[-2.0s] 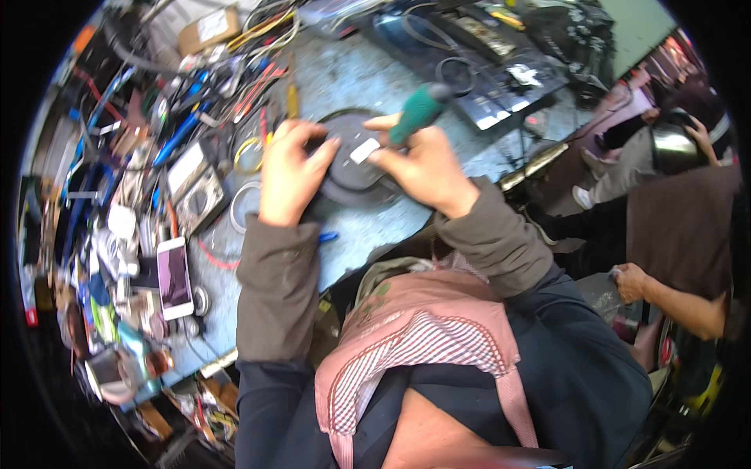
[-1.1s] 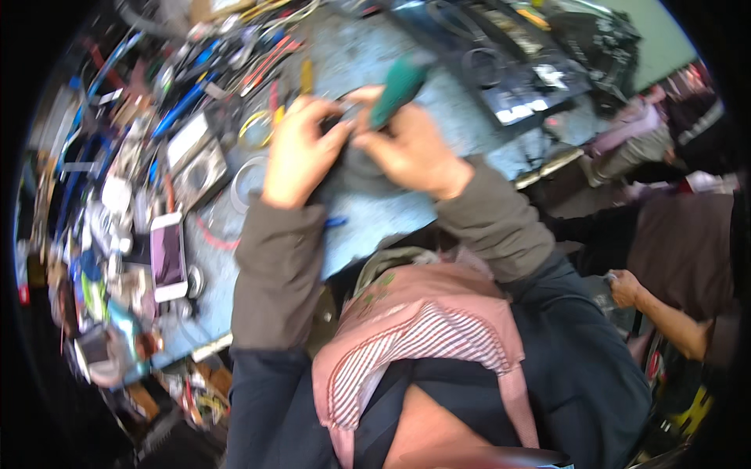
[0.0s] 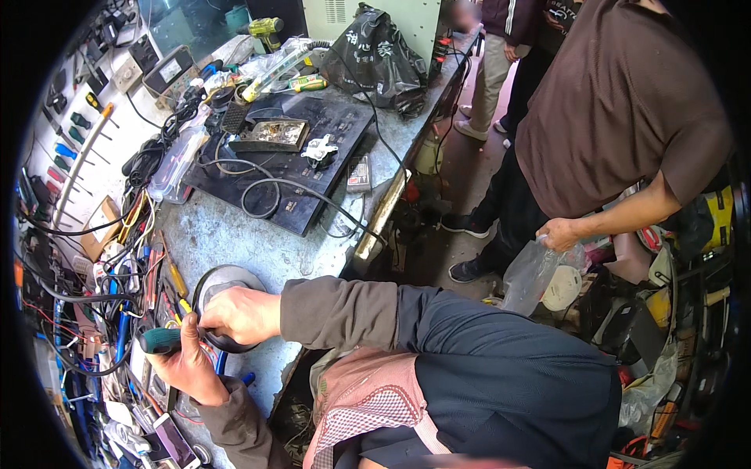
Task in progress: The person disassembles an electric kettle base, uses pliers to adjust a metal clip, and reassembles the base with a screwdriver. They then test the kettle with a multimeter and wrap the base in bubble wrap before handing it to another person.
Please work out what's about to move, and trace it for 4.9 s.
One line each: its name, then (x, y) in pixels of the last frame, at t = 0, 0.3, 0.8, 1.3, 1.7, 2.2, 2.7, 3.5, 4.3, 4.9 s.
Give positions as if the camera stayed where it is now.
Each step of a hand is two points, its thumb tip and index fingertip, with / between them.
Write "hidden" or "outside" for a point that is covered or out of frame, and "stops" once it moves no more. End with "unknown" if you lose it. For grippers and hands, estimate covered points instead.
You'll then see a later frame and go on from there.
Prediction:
green-handled screwdriver: (171, 340) (176, 331) (183, 331) (188, 320) (198, 305) (209, 290) (222, 199) (214, 267) hidden hidden
round black kettle base: (230, 305) (230, 305) (230, 304) (229, 306) (231, 305) (230, 310) (235, 306) (242, 315) stops
bubble-wrapped package: hidden hidden hidden hidden hidden hidden hidden (187, 104) (197, 113) (201, 118)
left hand: (184, 320)/(168, 323) (195, 332)/(171, 315) (195, 332)/(175, 315) (202, 326)/(185, 310) (205, 327)/(183, 298) (216, 314)/(200, 291) (215, 308)/(200, 288) (158, 310)/(150, 297) (177, 137)/(183, 120) (192, 112)/(189, 115)
right hand: (220, 334)/(214, 331) (219, 333)/(211, 327) (217, 333)/(206, 323) (221, 332)/(201, 321) (226, 324)/(205, 312) (227, 317)/(205, 304) (235, 245)/(225, 236) (225, 287)/(224, 269) (239, 311)/(223, 286) (242, 314)/(233, 297)

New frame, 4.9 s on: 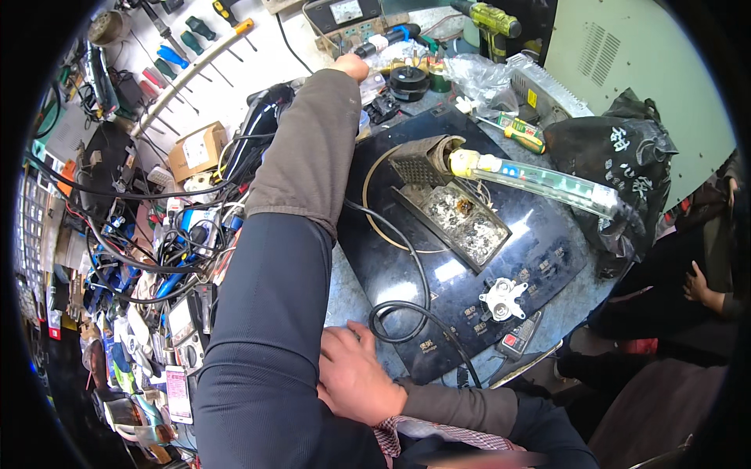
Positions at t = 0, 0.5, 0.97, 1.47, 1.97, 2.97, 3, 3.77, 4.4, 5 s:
bubble-wrapped package: (371, 84) (376, 51) (343, 75) (361, 90) (328, 80) (282, 413) (284, 409) (284, 397) (288, 387) (286, 395)
left hand: (361, 71)/(357, 71) (352, 44)/(351, 38) (305, 43)/(307, 37) (358, 106)/(334, 98) (299, 73)/(283, 59) (290, 344)/(224, 268) (291, 339)/(227, 263) (286, 340)/(237, 258) (240, 291)/(246, 265) (300, 322)/(295, 285)
right hand: (309, 380)/(308, 359) (308, 381)/(305, 360) (309, 383)/(302, 359) (313, 379)/(306, 358) (308, 368)/(303, 349) (329, 318)/(290, 280) (329, 318)/(292, 277) (353, 294)/(316, 266) (356, 307)/(328, 258) (353, 316)/(343, 251)

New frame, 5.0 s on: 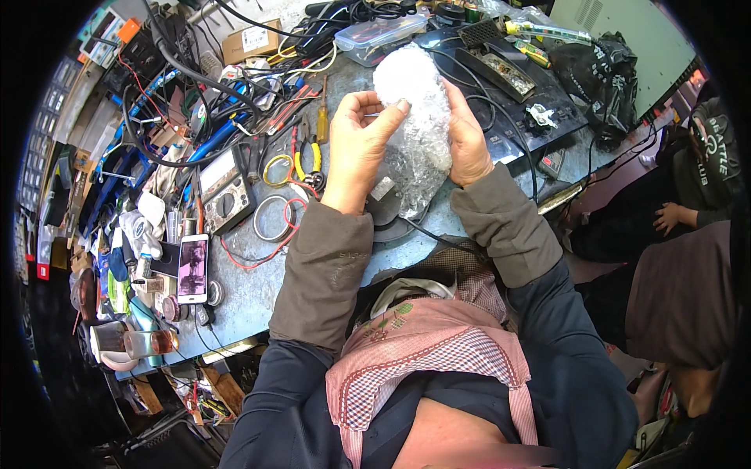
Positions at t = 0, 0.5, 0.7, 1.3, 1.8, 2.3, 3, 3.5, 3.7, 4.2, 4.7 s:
bubble-wrapped package: (413, 123) (411, 114) (381, 112) (329, 100) (393, 80) (695, 190) (696, 199) (657, 208) stops
left hand: (403, 103)/(385, 95) (408, 113)/(382, 79) (374, 94)/(366, 75) (284, 99)/(299, 74) (319, 90)/(349, 70) (304, 95)/(327, 84) (296, 87)/(312, 77) (312, 139)/(308, 125) (271, 138)/(269, 130) (274, 140)/(272, 133) (357, 177)/(344, 160)
right hand: (441, 109)/(427, 75) (429, 116)/(438, 67) (420, 124)/(429, 70) (407, 137)/(399, 119) (403, 138)/(407, 100) (673, 205)/(682, 196) (698, 218)/(693, 204) (495, 222)/(493, 210) (434, 186)/(428, 174) (421, 119)/(397, 114) (421, 152)/(419, 144)

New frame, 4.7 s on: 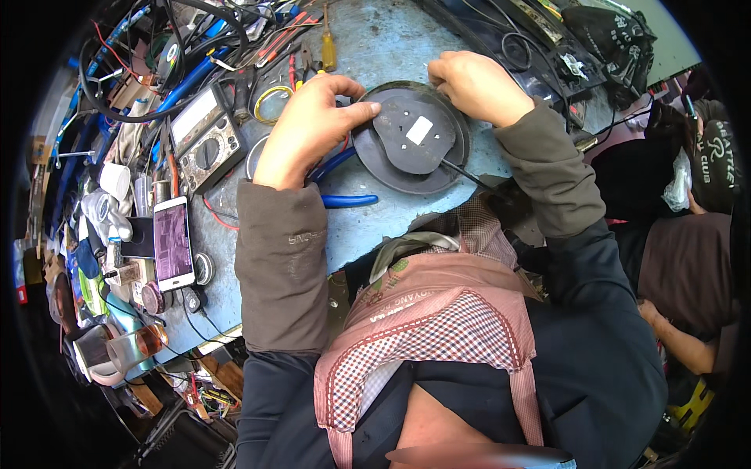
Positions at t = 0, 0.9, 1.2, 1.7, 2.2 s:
green-handled screwdriver: (471, 81) (507, 58) (462, 49) (457, 46) (483, 36)
left hand: (381, 108)/(358, 91) (393, 104)/(377, 75) stops
right hand: (445, 86)/(443, 79) (477, 72)/(573, 18) (438, 75)/(522, 0) (446, 58)/outside (430, 54)/outside

